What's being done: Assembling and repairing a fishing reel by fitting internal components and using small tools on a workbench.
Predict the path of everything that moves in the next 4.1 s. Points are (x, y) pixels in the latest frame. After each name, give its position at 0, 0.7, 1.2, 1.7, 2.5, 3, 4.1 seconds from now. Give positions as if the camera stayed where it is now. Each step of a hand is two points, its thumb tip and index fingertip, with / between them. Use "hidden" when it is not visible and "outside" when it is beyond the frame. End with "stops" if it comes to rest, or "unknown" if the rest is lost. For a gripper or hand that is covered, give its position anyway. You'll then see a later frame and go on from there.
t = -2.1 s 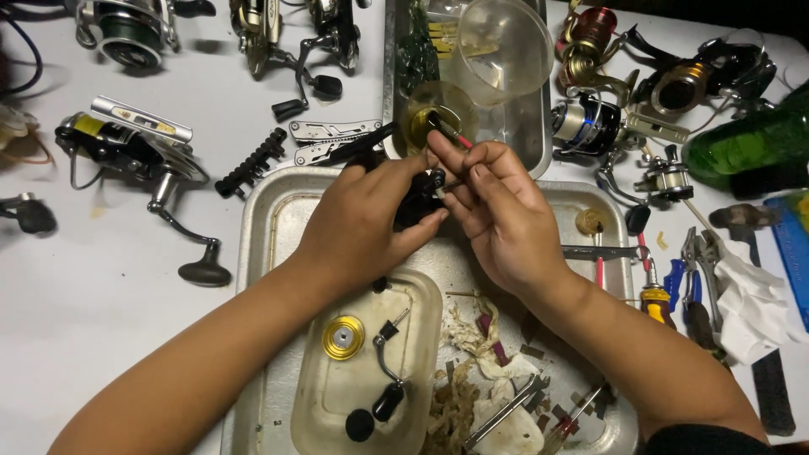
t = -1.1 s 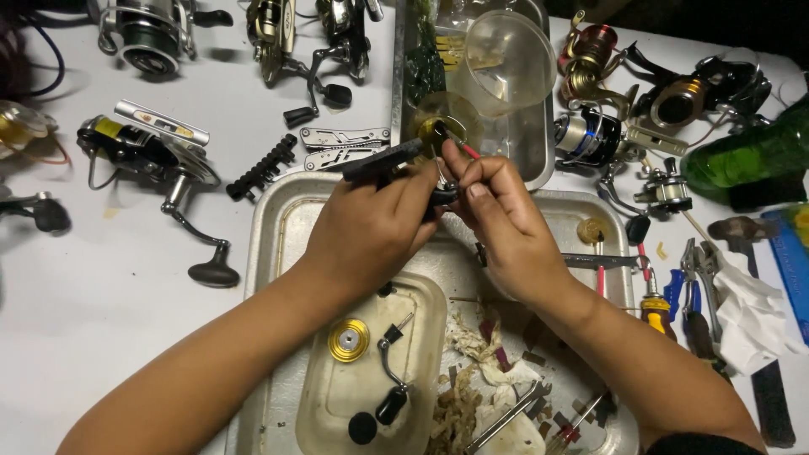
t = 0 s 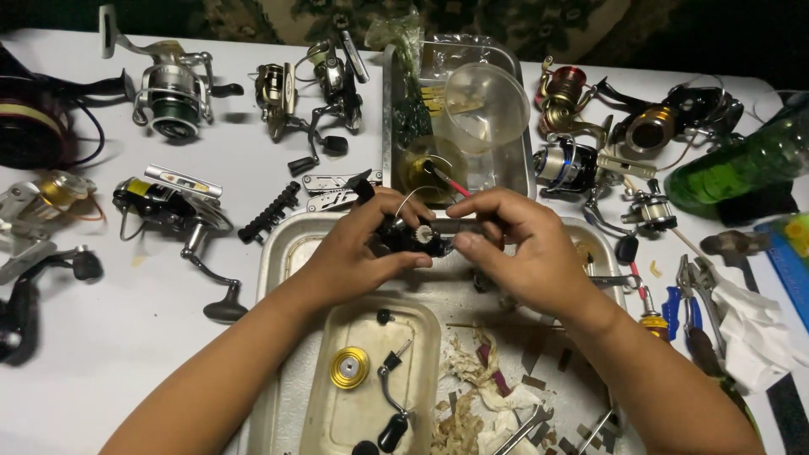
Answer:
black spinning reel body: (404, 235) (407, 238) (408, 239) (407, 241) (392, 222) (391, 226) (402, 234)
small dark washer: hidden hidden hidden hidden hidden (470, 203) (445, 231)
left hand: (427, 263)/(415, 228) (432, 264)/(428, 232) (431, 262)/(429, 232) (432, 267)/(430, 236) (418, 248)/(409, 203) (422, 248)/(413, 205) (423, 255)/(420, 221)
right hand: (458, 248)/(451, 219) (446, 247)/(442, 236) (448, 248)/(447, 239) (444, 250)/(442, 242) (478, 220)/(455, 188) (473, 211)/(462, 184) (450, 233)/(452, 217)

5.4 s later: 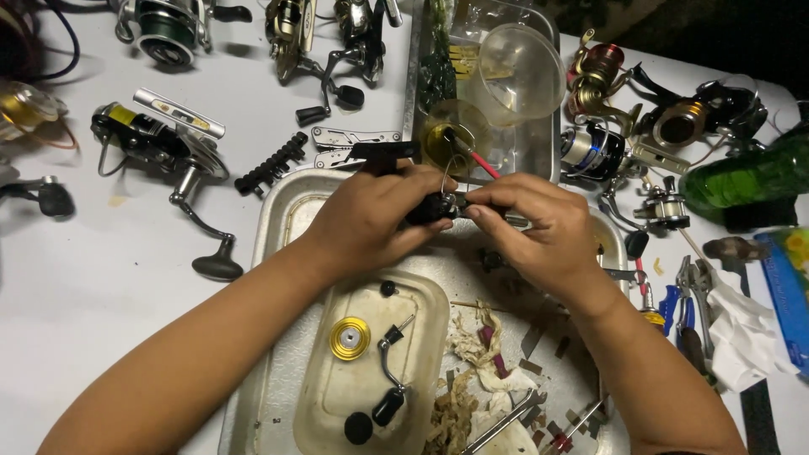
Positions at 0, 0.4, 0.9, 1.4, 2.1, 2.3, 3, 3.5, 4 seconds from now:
left hand: (447, 225)/(449, 186) (451, 229)/(454, 188) (449, 232)/(453, 196) (445, 232)/(449, 200) (444, 235)/(455, 198) (438, 235)/(452, 198) (440, 235)/(455, 193) (438, 240)/(457, 194) (455, 244)/(460, 202)
right hand: (467, 206)/(466, 199) (475, 206)/(477, 204) (470, 206)/(480, 212) (462, 206)/(475, 211) (459, 211)/(470, 215) stops

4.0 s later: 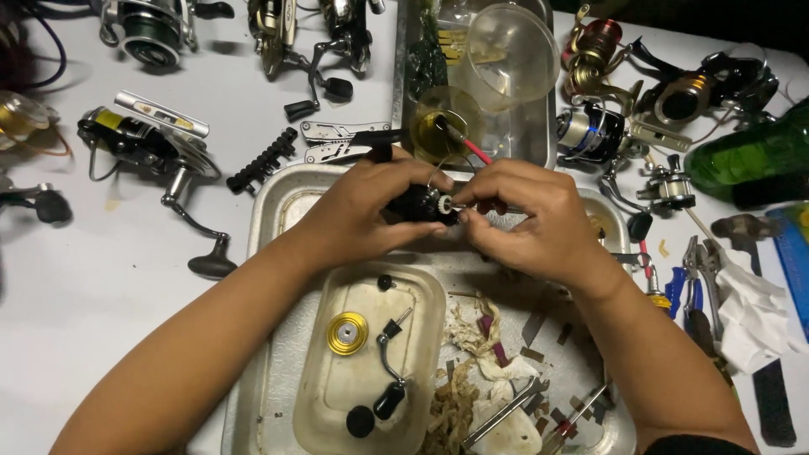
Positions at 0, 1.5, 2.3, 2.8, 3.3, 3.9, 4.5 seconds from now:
black spinning reel body: (416, 203) (417, 203) (396, 173) hidden hidden (405, 188) (407, 192)
gold reel spool: (346, 332) (346, 332) (346, 332) (346, 332) (396, 315) (535, 155) (476, 165)
left hand: (448, 236)/(450, 193) (443, 230)/(450, 179) (430, 196)/(416, 148) unknown
right hand: (457, 210)/(457, 204) (451, 210)/(456, 200) (502, 219)/(494, 180) (371, 365)/(369, 327) (401, 350)/(408, 317) (570, 138)/(530, 140) (485, 179)/(494, 162)

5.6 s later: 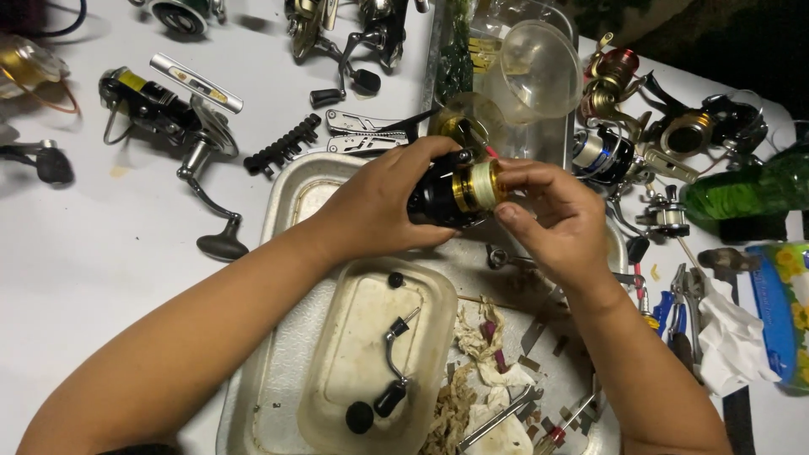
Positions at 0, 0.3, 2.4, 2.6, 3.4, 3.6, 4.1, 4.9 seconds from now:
black spinning reel body: (436, 197) (438, 201) hidden (425, 176) (424, 188) (424, 188) (433, 197) (432, 202)
gold reel spool: (478, 186) (474, 199) hidden (463, 163) (461, 186) (460, 187) (464, 196) (463, 200)
round black drag knob: (359, 417) (359, 417) (359, 417) (378, 395) (460, 298) (549, 180) (498, 191) (491, 197)
right hand: (497, 209)/(506, 180) (485, 228)/(490, 171) (357, 410)/(369, 403) (361, 425)/(368, 421) (475, 317)/(467, 300) (536, 207)/(553, 170) (499, 213)/(508, 174) (496, 214)/(498, 199)

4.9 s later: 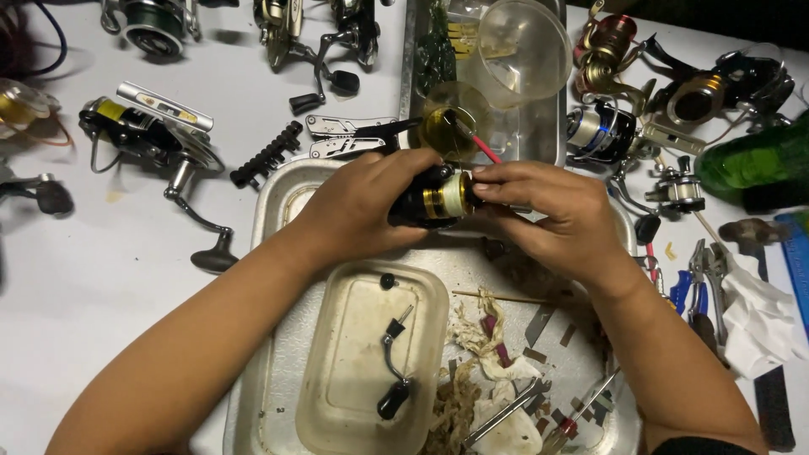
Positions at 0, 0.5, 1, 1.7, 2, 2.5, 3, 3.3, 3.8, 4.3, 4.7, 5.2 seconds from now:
black spinning reel body: (415, 201) (420, 198) (420, 194) (420, 196) (422, 203) (420, 194) (419, 189) (420, 201) (431, 198) (454, 189) (433, 178) (428, 183)
gold reel spool: (449, 196) (452, 198) (451, 192) (457, 199) (459, 204) (453, 192) (451, 187) (455, 201) (465, 197) (490, 192) (466, 182) (464, 185)
round black drag knob: (475, 191) (478, 198) (481, 196) (480, 202) (483, 204) (475, 196) (474, 190) (478, 204) (493, 200) (530, 198) (503, 185) (491, 186)
left hand: (421, 232)/(440, 156) (411, 225)/(447, 168) (417, 224)/(443, 160) (417, 221)/(451, 166) (424, 218)/(456, 172) (420, 222)/(445, 155) (423, 219)/(443, 151) (420, 220)/(449, 168) (426, 225)/(457, 158) (447, 223)/(495, 147) (431, 218)/(463, 147) (425, 218)/(459, 150)
right hand: (479, 208)/(478, 193) (481, 206)/(475, 196) (491, 198)/(482, 192) (482, 208)/(510, 200) (484, 207)/(503, 214) (477, 200)/(497, 181) (483, 197)/(503, 183) (480, 201)/(498, 222) (499, 199)/(510, 201) (537, 201)/(545, 183) (505, 187)/(519, 182) (497, 182)/(505, 206)

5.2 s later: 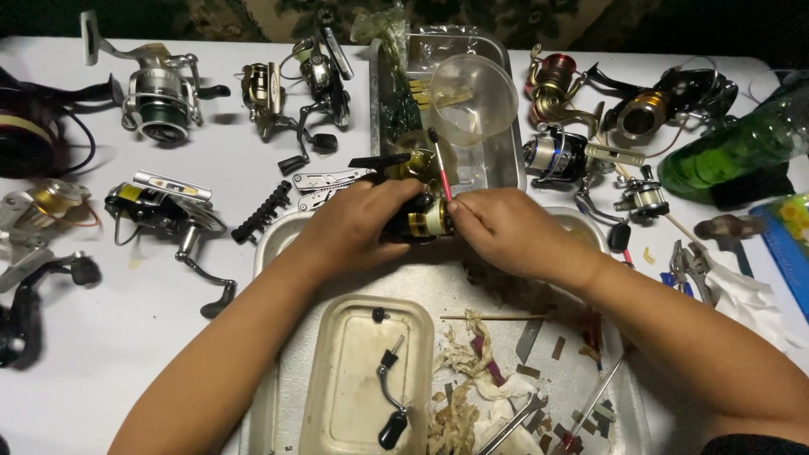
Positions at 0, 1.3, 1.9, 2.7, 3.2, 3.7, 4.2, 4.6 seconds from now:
black spinning reel body: (398, 220) (406, 215) (406, 214) (366, 195) (347, 181) (324, 165) (357, 199) (428, 209)
gold reel spool: (430, 217) (434, 212) (437, 211) (385, 180) (351, 150) (307, 114) (340, 141) (432, 146)
reel crank handle with black grip: (387, 396) (387, 396) (387, 396) (387, 396) (387, 396) (381, 418) (494, 268) (487, 253)
left hand: (402, 250)/(419, 188) (405, 240)/(424, 182) (405, 237)/(423, 189) (409, 209)/(379, 178) (345, 176)/(359, 170) (277, 150)/(355, 108) (327, 178)/(410, 135) (404, 172)/(485, 180)
right hand: (454, 212)/(467, 232) (452, 205)/(473, 220) (456, 203)/(468, 221) (417, 313)/(420, 310) (392, 386)/(389, 386) (393, 393)/(397, 391) (502, 274)/(499, 257) (499, 252)/(494, 232)

